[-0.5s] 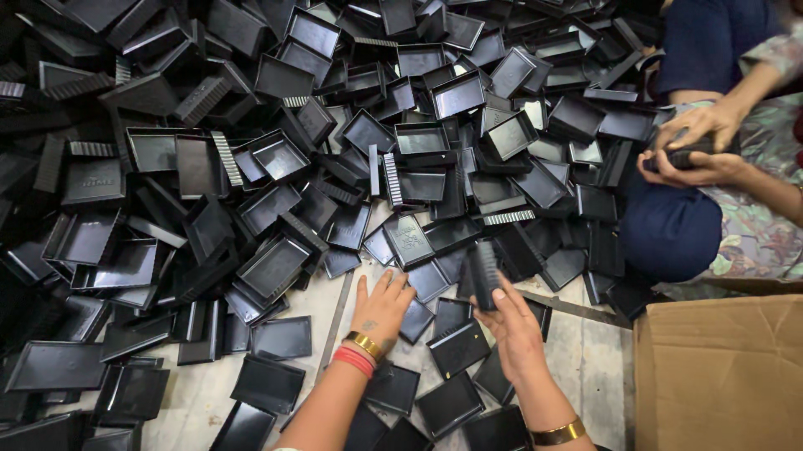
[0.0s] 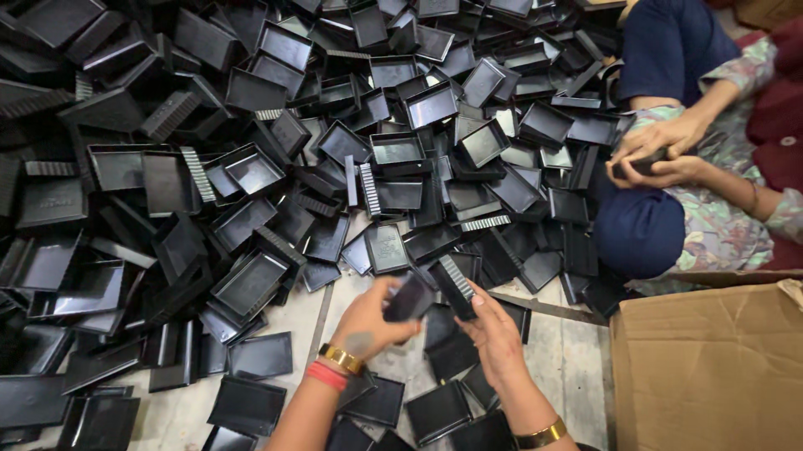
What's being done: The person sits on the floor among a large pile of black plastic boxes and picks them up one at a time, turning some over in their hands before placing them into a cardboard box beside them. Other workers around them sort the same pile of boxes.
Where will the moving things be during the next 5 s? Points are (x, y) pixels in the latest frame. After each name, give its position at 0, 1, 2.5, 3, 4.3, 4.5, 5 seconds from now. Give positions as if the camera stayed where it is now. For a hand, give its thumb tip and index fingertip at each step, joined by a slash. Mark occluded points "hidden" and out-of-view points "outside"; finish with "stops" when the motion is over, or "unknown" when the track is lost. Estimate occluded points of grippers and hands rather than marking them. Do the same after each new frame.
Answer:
black plastic box with ribbed edge: (453, 286) (474, 284) hidden hidden hidden hidden hidden
black plastic box with ribbed edge: hidden hidden (395, 361) (420, 322) (381, 316) (385, 327) (374, 354)
black plastic lid: hidden hidden (305, 346) (358, 335) (354, 311) hidden hidden
left hand: (416, 331)/(405, 287) (386, 262)/(364, 245) (290, 328)/(265, 275) (354, 361)/(357, 295) (384, 307)/(359, 286) (397, 308)/(371, 278) (351, 271)/(353, 289)
right hand: (473, 289)/(457, 272) (495, 295)/(477, 295) (399, 367)/(396, 332) (408, 335)/(423, 278) (376, 340)/(381, 292) (372, 353)/(381, 303) (382, 356)/(382, 328)

